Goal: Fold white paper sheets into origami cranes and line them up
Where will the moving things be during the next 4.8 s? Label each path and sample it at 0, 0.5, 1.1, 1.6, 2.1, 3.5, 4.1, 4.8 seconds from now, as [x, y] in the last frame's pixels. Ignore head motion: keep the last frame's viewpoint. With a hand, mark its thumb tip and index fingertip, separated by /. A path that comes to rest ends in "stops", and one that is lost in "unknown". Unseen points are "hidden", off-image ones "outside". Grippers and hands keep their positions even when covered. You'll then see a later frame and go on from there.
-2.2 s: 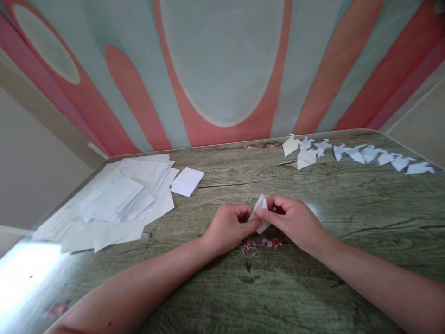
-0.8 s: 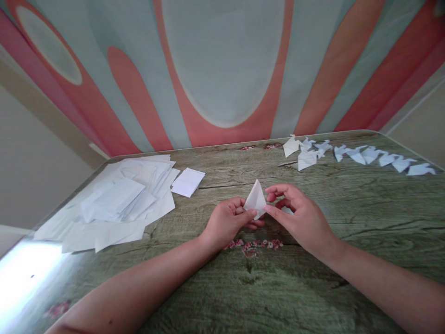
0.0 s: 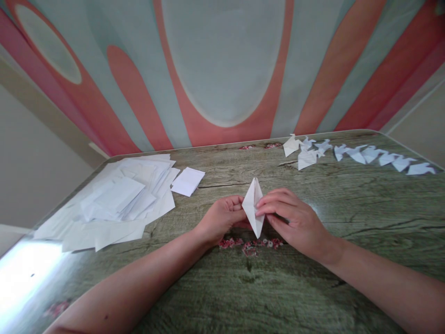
partly folded white paper crane: [254, 206] [253, 206] [256, 204] [258, 194] [258, 202] [256, 205] [257, 207] [253, 205]
left hand: [260, 215]/[256, 208] [258, 209]/[253, 207] [256, 208]/[251, 208] [261, 211]/[262, 198] [260, 210]/[260, 201] [257, 206]/[254, 209] [260, 210]/[256, 211] [256, 205]/[256, 208]
right hand: [268, 212]/[256, 217] [264, 205]/[260, 205] [259, 210]/[262, 215] [261, 211]/[259, 215] [269, 201]/[268, 187] [260, 209]/[259, 205] [260, 209]/[259, 214] [264, 204]/[262, 211]

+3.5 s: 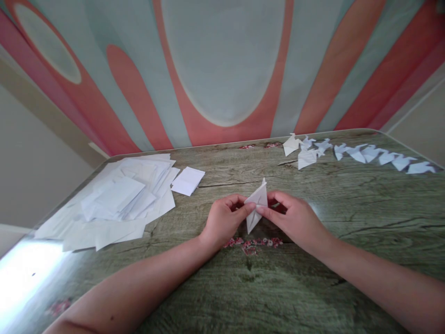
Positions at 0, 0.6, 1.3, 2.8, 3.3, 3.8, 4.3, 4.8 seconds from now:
partly folded white paper crane: [257, 204] [257, 206] [253, 205] [248, 202] [254, 208] [246, 201] [252, 195] [252, 204]
left hand: [257, 205]/[255, 208] [260, 209]/[256, 210] [256, 204]/[256, 208] [256, 204]/[254, 203] [262, 208]/[259, 212] [258, 204]/[253, 204] [254, 201]/[250, 198] [257, 207]/[246, 204]
right hand: [260, 208]/[259, 205] [261, 208]/[259, 213] [264, 204]/[262, 210] [258, 206]/[260, 214] [262, 204]/[262, 213] [257, 210]/[264, 221] [260, 206]/[260, 216] [258, 211]/[255, 208]

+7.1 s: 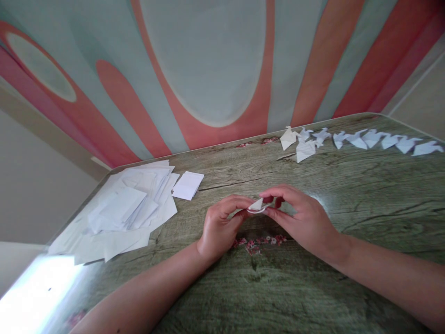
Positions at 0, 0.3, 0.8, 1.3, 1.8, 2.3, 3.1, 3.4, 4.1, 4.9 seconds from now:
partly folded white paper crane: [257, 206] [265, 214] [267, 219] [264, 219] [267, 221] [265, 219] [255, 204] stops
left hand: [252, 212]/[259, 210] [253, 218]/[261, 221] [256, 227]/[263, 228] [253, 221]/[258, 226] [253, 224]/[258, 229] [257, 223]/[258, 228] [257, 208]/[246, 208] [260, 209]/[255, 208] [258, 208]/[254, 200] [248, 229]/[259, 213]
right hand: [265, 208]/[261, 198] [269, 208]/[263, 200] [268, 212]/[262, 201] [269, 213]/[261, 204] [266, 216]/[260, 208] [266, 216]/[259, 208] [258, 210]/[259, 209] [258, 210]/[260, 213] [258, 210]/[260, 213] [268, 215]/[252, 212]

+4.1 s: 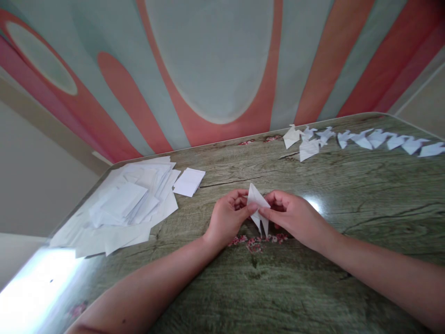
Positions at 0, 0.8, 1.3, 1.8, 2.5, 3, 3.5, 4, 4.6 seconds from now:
partly folded white paper crane: [258, 206] [256, 204] [256, 205] [253, 208] [251, 208] [254, 209] [256, 209] [251, 208] [248, 210]
left hand: [259, 206]/[256, 198] [249, 227]/[260, 211] [249, 231]/[260, 211] [255, 226]/[256, 221] [259, 226]/[257, 223] [258, 228]/[257, 227] [257, 227]/[262, 218] [253, 237]/[259, 223] [255, 255]/[260, 225]
right hand: [260, 208]/[261, 211] [269, 214]/[254, 210] [273, 219]/[257, 220] [270, 218]/[270, 223] [272, 218]/[275, 227] [277, 219]/[277, 227] [277, 216]/[279, 221] [278, 229]/[264, 218] [261, 246]/[255, 212]

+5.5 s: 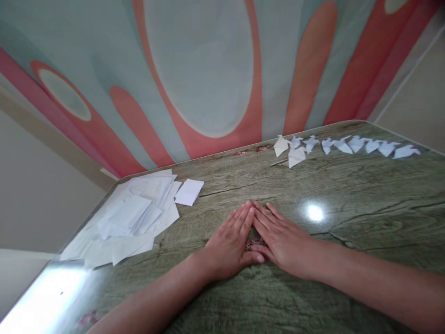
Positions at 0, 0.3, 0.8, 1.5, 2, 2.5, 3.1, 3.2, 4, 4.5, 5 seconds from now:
partly folded white paper crane: [249, 215] [251, 215] [254, 226] [256, 226] [258, 226] [258, 226] [258, 224] [258, 225] [262, 235] [260, 225] [261, 229]
left hand: [268, 266]/[257, 212] [266, 272]/[252, 226] [245, 232]/[260, 221] [251, 230]/[254, 228] [249, 233]/[255, 228] [250, 223]/[250, 224] [249, 219]/[247, 222] [250, 220]/[246, 222] [256, 241]/[264, 228] [250, 247]/[262, 229] [258, 220]/[268, 217]
right hand: [253, 248]/[248, 213] [256, 242]/[250, 210] [265, 212]/[254, 197] [268, 232]/[262, 228] [271, 231]/[268, 231] [266, 224]/[270, 223] [265, 216]/[271, 221] [265, 216]/[272, 221] [259, 236]/[249, 208] [261, 227]/[251, 202] [277, 201]/[268, 196]

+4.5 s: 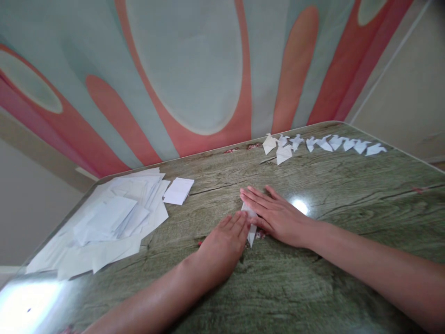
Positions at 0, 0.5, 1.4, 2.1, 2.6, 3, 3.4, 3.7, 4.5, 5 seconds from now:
partly folded white paper crane: [250, 221] [251, 225] [263, 215] [248, 217] [246, 214] [245, 213] [244, 208] [243, 209] [254, 222] [249, 217]
left hand: [241, 243]/[252, 225] [248, 216]/[257, 213] [251, 213]/[255, 217] [245, 231]/[248, 230] [241, 223]/[242, 226] [241, 220]/[239, 224] [246, 227]/[250, 224] [246, 237]/[251, 227] [242, 249]/[255, 229] [241, 251]/[254, 230]
right hand: [251, 223]/[241, 199] [266, 197]/[257, 193] [267, 208]/[260, 210] [261, 222]/[257, 226] [256, 219]/[259, 222] [254, 214]/[259, 217] [252, 213]/[262, 215] [260, 216]/[246, 214] [263, 219]/[239, 212] [262, 214]/[243, 206]

